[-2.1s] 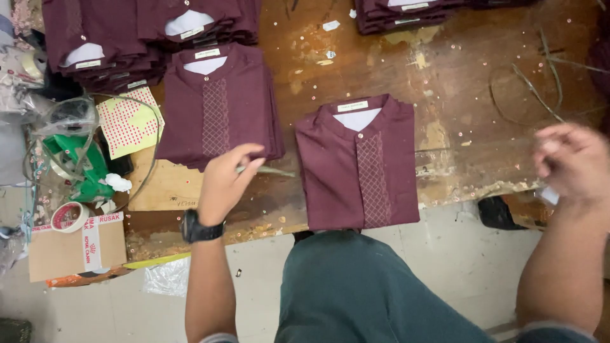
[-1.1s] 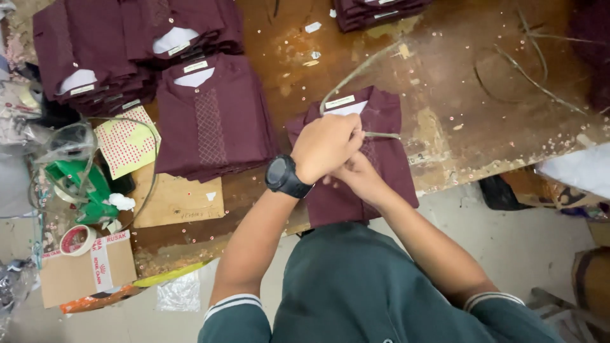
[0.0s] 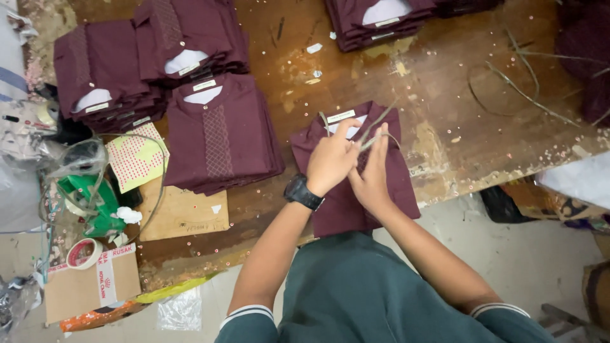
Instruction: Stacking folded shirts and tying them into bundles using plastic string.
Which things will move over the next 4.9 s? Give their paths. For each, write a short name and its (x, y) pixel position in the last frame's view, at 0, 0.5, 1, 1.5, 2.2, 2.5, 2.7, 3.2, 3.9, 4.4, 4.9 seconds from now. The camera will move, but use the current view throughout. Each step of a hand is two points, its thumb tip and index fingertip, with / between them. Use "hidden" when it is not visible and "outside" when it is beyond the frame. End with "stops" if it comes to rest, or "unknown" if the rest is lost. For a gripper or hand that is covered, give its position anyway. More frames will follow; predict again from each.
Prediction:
grey-green plastic string: (366, 141) (360, 169) (366, 164) (367, 165) (355, 171) (351, 168) (355, 167) (359, 171) (360, 167) (354, 171) (361, 172)
left hand: (359, 145)/(363, 128) (306, 171)/(307, 170) (339, 168)/(336, 168) (333, 167)/(328, 174) (328, 167)/(321, 175) (308, 166)/(304, 173) (305, 165)/(305, 170) (331, 179)/(321, 181) (311, 190)/(298, 201) (377, 228)/(376, 240) (297, 188)/(297, 194)
right hand: (350, 163)/(379, 129) (426, 158)/(426, 165) (389, 160)/(394, 169) (455, 148)/(457, 159) (373, 154)/(384, 157) (389, 143)/(395, 147) (395, 147)/(402, 151) (392, 165)/(403, 163) (418, 134)/(432, 134) (327, 117)/(330, 115) (407, 135)/(417, 133)

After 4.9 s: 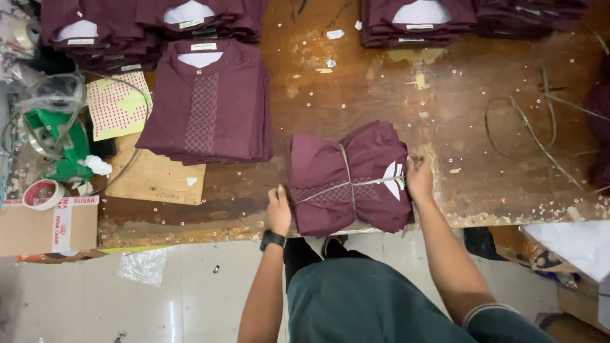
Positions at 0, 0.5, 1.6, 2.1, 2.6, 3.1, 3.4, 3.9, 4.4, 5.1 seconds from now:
left hand: (279, 185)/(279, 190) (307, 213)/(310, 189) (308, 235)/(311, 215) (350, 172)/(354, 190) (352, 174)/(342, 188) (342, 179)/(340, 186) (340, 181)/(344, 183) (345, 185)/(343, 186) stops
right hand: (409, 158)/(420, 157) (403, 149)/(399, 148) (408, 95)/(406, 92) (349, 201)/(348, 191) (327, 211)/(329, 204) (349, 173)/(346, 180) (376, 141)/(371, 145) (384, 156)/(387, 155) (355, 198)/(360, 188) (352, 185)/(351, 183)

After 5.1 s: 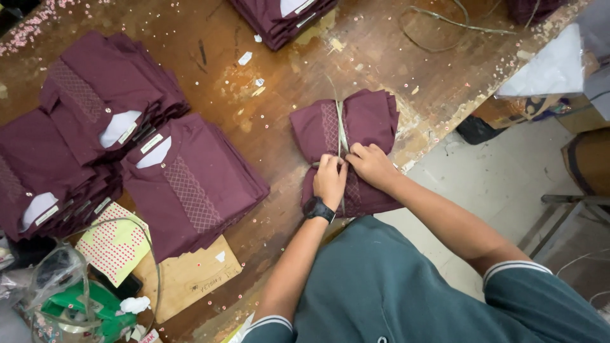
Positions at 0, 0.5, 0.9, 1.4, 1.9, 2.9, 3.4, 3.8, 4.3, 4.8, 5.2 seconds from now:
grey-green plastic string: (343, 155) (348, 153) (352, 161) (353, 161) (351, 159) (353, 163) (351, 164) (349, 169) (347, 150) (347, 140) (344, 146)
left hand: (345, 165)/(341, 165) (352, 167)/(349, 162) (351, 162)/(349, 164) (352, 163)/(346, 168) (352, 162)/(347, 168) (349, 167)/(349, 166) (347, 166)/(348, 164) (348, 169)/(346, 168) (355, 170)/(349, 173) (350, 155)/(346, 153) (350, 143)/(349, 145)
right hand: (351, 160)/(349, 159) (353, 159)/(355, 155) (356, 180)/(351, 174) (356, 172)/(361, 163) (355, 170)/(355, 163) (356, 171)/(356, 158) (355, 172)/(352, 160) (345, 211)/(339, 205) (335, 73)/(326, 73) (317, 74)/(301, 69) (347, 153)/(340, 142)

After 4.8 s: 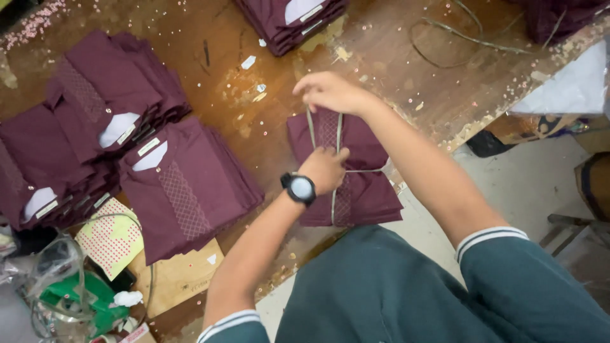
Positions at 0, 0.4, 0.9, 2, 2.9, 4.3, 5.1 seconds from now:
grey-green plastic string: (337, 164) (336, 168) (336, 166) (343, 153) (339, 164) (336, 173) (326, 167)
left hand: (342, 176)/(338, 173) (341, 167)/(340, 167) (335, 163)/(342, 162) (343, 142)/(346, 147) (341, 153)/(350, 146) (325, 162)/(320, 165) (321, 165)/(325, 167)
right hand: (309, 98)/(293, 92) (339, 173)/(333, 162) (339, 169)/(337, 167) (336, 115)/(341, 117) (340, 157)/(337, 156) (342, 200)/(345, 214) (329, 169)/(321, 157)

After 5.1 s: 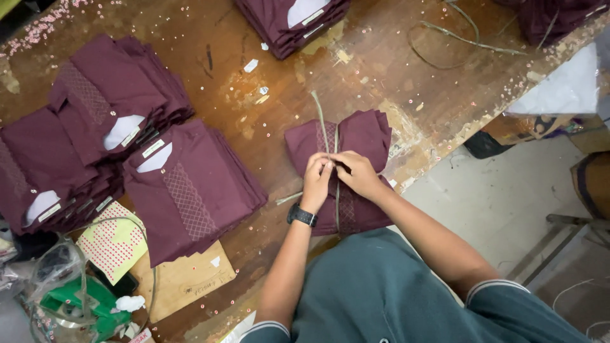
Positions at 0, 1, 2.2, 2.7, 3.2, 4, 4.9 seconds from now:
stack of folded maroon shirts: (340, 171) (340, 171) (340, 171) (340, 171) (340, 171) (347, 170) (334, 155)
grey-green plastic string: (334, 165) (338, 168) (341, 171) (342, 169) (345, 164) (341, 169) (337, 153)
left hand: (329, 162)/(332, 164) (336, 168)/(331, 169) (320, 153)/(322, 149) (335, 145)/(335, 143) (348, 151)/(344, 156) (317, 148)/(316, 142) (297, 177)/(290, 170)
right hand: (337, 166)/(329, 154) (337, 167)/(337, 164) (355, 176)/(354, 170) (358, 164)/(358, 160) (351, 148)/(351, 145) (386, 138)/(394, 132) (387, 158)/(388, 154)

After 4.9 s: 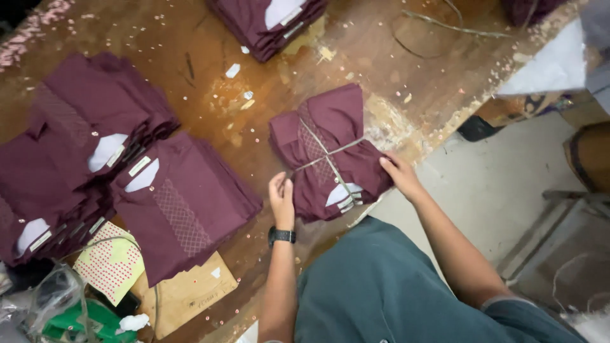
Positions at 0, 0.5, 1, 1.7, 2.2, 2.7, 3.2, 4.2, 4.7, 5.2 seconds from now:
stack of folded maroon shirts: (326, 154) (330, 153) (360, 128) (432, 60) (460, 26) stops
grey-green plastic string: (327, 154) (336, 152) (387, 96) outside outside hidden hidden hidden hidden hidden
grey-green plastic string: (443, 25) (443, 25) outside outside (444, 9) (354, 89) (334, 126) stops
left hand: (289, 182)/(281, 174) (322, 172)/(308, 166) (377, 120)/(357, 120) (476, 27)/(453, 32) (385, 148)/(386, 142) (193, 275)/(174, 260) (165, 276)/(147, 271) (186, 280)/(185, 272) (189, 268)/(189, 259) (190, 249)/(189, 248)
right hand: (378, 155)/(380, 150) (385, 144)/(386, 144) (465, 26)/(468, 9) outside (394, 79)/(388, 83) (301, 127)/(308, 110) (195, 246)/(177, 245) (205, 254)/(170, 243) (196, 246)/(168, 238) (196, 246)/(167, 238)

